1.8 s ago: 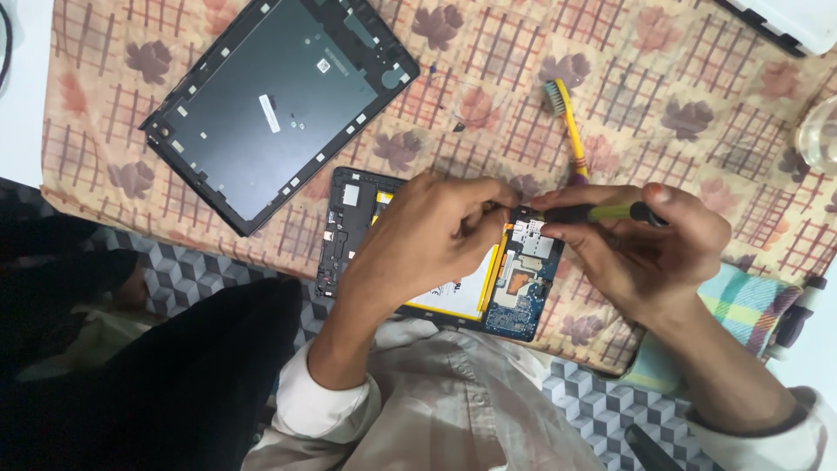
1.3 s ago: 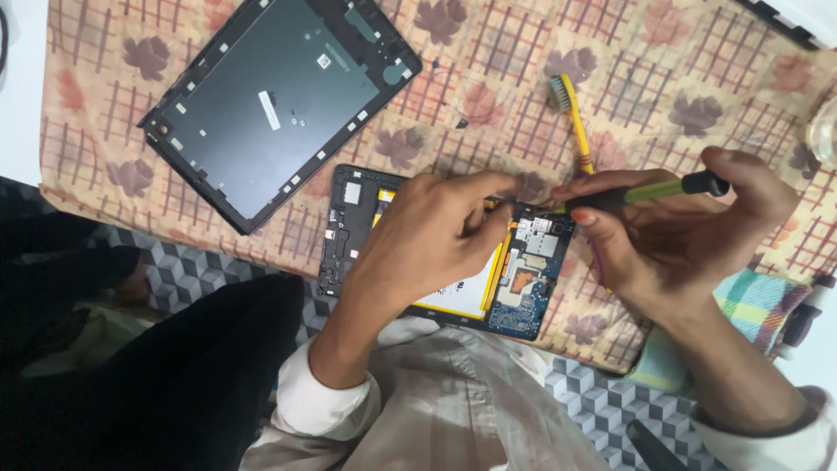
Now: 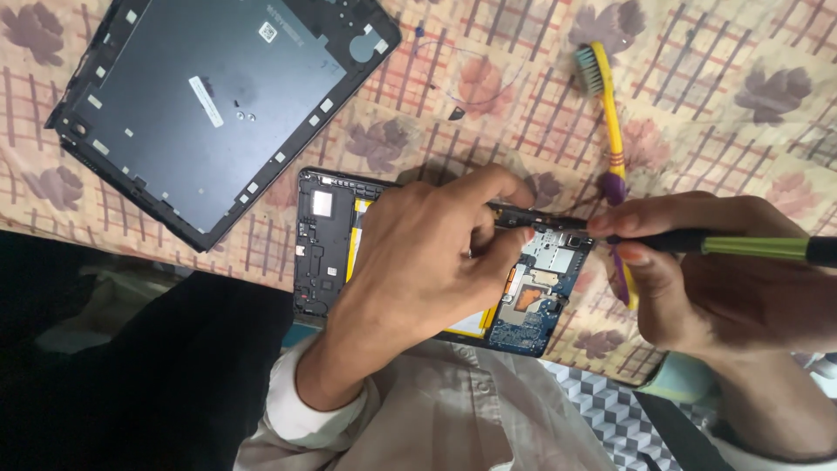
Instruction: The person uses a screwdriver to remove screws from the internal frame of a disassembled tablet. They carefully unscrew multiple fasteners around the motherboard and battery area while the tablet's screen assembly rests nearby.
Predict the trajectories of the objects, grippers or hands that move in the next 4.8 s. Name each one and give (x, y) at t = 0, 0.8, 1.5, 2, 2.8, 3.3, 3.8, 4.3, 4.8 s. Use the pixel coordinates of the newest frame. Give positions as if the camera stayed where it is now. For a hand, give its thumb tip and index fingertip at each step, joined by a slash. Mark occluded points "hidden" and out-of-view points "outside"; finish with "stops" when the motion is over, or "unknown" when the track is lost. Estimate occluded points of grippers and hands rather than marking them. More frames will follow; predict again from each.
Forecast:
green and black precision screwdriver: (704, 243) (678, 234) (661, 236) (653, 254) (667, 221) (660, 193) (673, 197) (667, 211) (660, 218)
left hand: (515, 233)/(515, 209) (512, 224)/(507, 208) (512, 222)/(509, 203) (507, 212)/(494, 179) (490, 223)/(484, 190) (491, 230)/(494, 214) (489, 228)/(501, 212) (490, 229)/(505, 211) (494, 236)/(508, 217)
right hand: (639, 245)/(628, 225) (617, 230)/(616, 210) (601, 241)/(605, 215) (583, 246)/(587, 224) (607, 221)/(791, 175) (600, 193)/(760, 158) (604, 201)/(765, 168) (607, 208)/(771, 195) (599, 213)/(760, 202)

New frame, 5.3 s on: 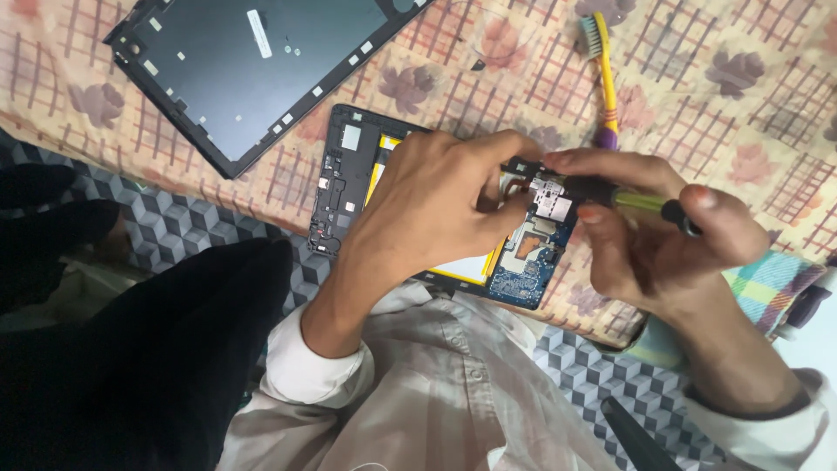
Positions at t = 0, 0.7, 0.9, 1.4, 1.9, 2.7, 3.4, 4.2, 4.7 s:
green and black precision screwdriver: (615, 196) (602, 176) (596, 190) (598, 202) (581, 178) (587, 173) (600, 149) (593, 158) (597, 176)
left hand: (522, 199)/(531, 157) (529, 172)/(528, 151) (529, 175)/(530, 154) (523, 183)/(521, 165) (529, 187)/(528, 160) (525, 172)/(526, 152) (522, 159)/(521, 158) (521, 160)/(523, 159) (533, 162)/(521, 162)
right hand: (590, 209)/(696, 192) (586, 196)/(625, 146) (594, 192)/(602, 139) (582, 220)/(553, 168) (593, 195)/(597, 108) (568, 197)/(616, 132) (575, 170)/(741, 117) (553, 186)/(646, 116) (557, 180)/(652, 154)

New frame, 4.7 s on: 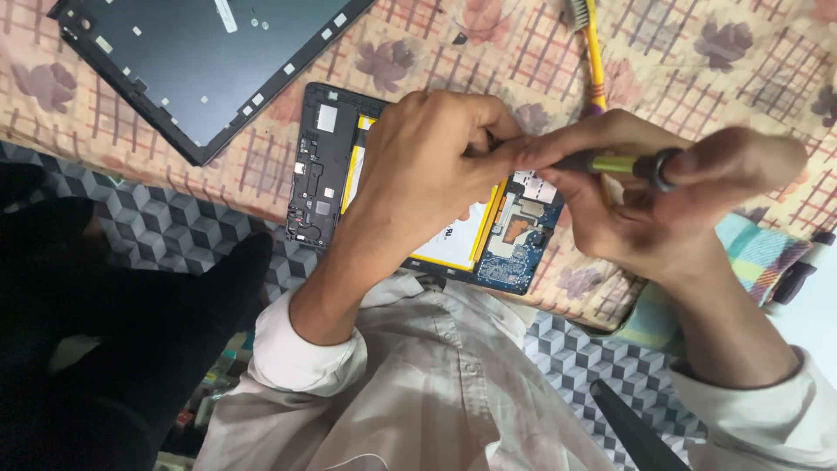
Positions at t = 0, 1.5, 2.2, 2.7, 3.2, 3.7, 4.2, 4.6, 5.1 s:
green and black precision screwdriver: (595, 162) (612, 135) (617, 132) (617, 128) (613, 142) (606, 136) (594, 135) (603, 135) (601, 127)
left hand: (527, 149)/(514, 150) (520, 146)/(515, 145) (517, 141)/(515, 140) (524, 139)/(522, 132) (525, 136)/(522, 138) (524, 136)/(523, 135) (520, 130)/(521, 130) (527, 129)/(529, 120) (522, 158)/(536, 132)
right hand: (552, 168)/(654, 136) (587, 169)/(599, 114) (583, 161)/(590, 121) (564, 152)/(703, 97) (561, 168)/(617, 109) (567, 158)/(686, 86) (567, 162)/(612, 109) (582, 167)/(598, 125) (561, 160)/(618, 125)

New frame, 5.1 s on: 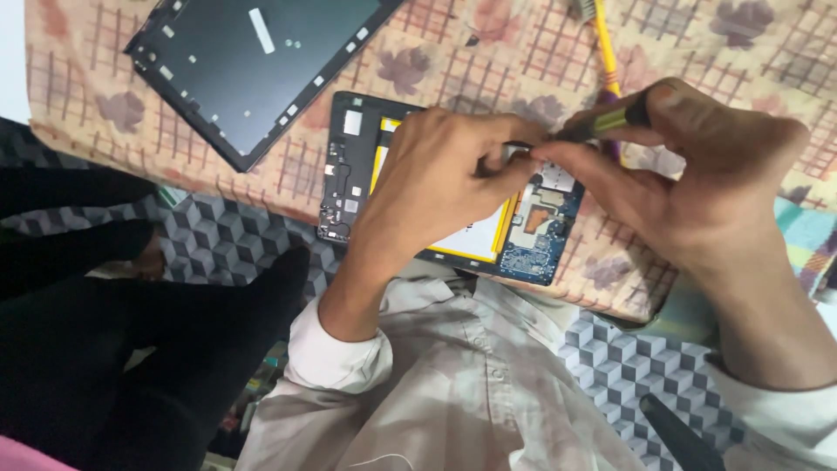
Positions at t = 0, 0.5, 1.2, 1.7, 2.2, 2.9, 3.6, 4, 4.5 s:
green and black precision screwdriver: (595, 126) (586, 146) (587, 133) (601, 117) (599, 118) (596, 128) (602, 129) (609, 114) (603, 126)
right hand: (562, 160)/(610, 123) (568, 169)/(593, 115) (581, 152)/(642, 90) (577, 153)/(611, 91) (576, 151)/(619, 92) (572, 156)/(594, 127) (577, 160)/(623, 92) (568, 162)/(572, 146) (571, 166)/(624, 113)

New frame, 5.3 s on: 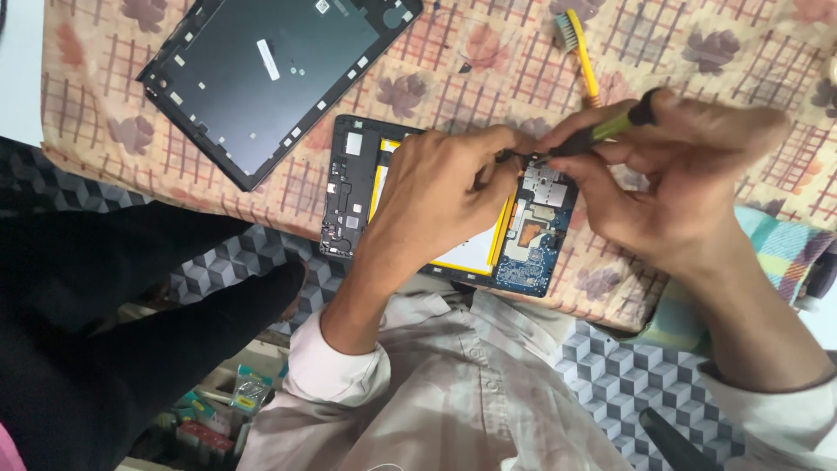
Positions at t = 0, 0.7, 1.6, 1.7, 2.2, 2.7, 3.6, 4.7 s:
green and black precision screwdriver: (594, 133) (653, 91) (662, 84) (663, 83) (648, 102) (614, 152) (631, 148) (631, 123)
left hand: (514, 165)/(521, 149) (534, 162)/(536, 142) (514, 162)/(518, 150) (526, 149)/(527, 139) (533, 157)/(519, 147) (519, 188)/(522, 158) (518, 313)/(505, 176) (516, 226)/(504, 163)
right hand: (563, 168)/(693, 70) (603, 127)/(753, 50) (613, 128)/(753, 41) (615, 129)/(754, 43) (609, 134)/(735, 51) (575, 170)/(679, 88) (596, 172)/(713, 85) (587, 151)/(716, 76)

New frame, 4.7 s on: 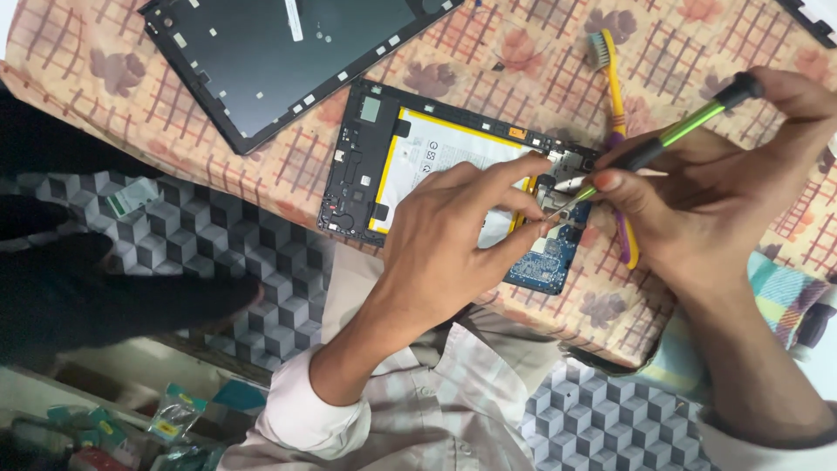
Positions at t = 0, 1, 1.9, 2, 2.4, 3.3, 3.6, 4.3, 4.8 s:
green and black precision screwdriver: (660, 141) (642, 157) (612, 173) stops
left hand: (541, 226)/(544, 159) (517, 229)/(552, 200) (508, 225)/(536, 192) (509, 225)/(538, 192) (508, 226)/(541, 191) (517, 235)/(541, 189) stops
right hand: (610, 167)/(750, 103) (603, 185)/(721, 115) (572, 206)/(683, 125) (573, 205)/(682, 125) (573, 209)/(674, 125) stops

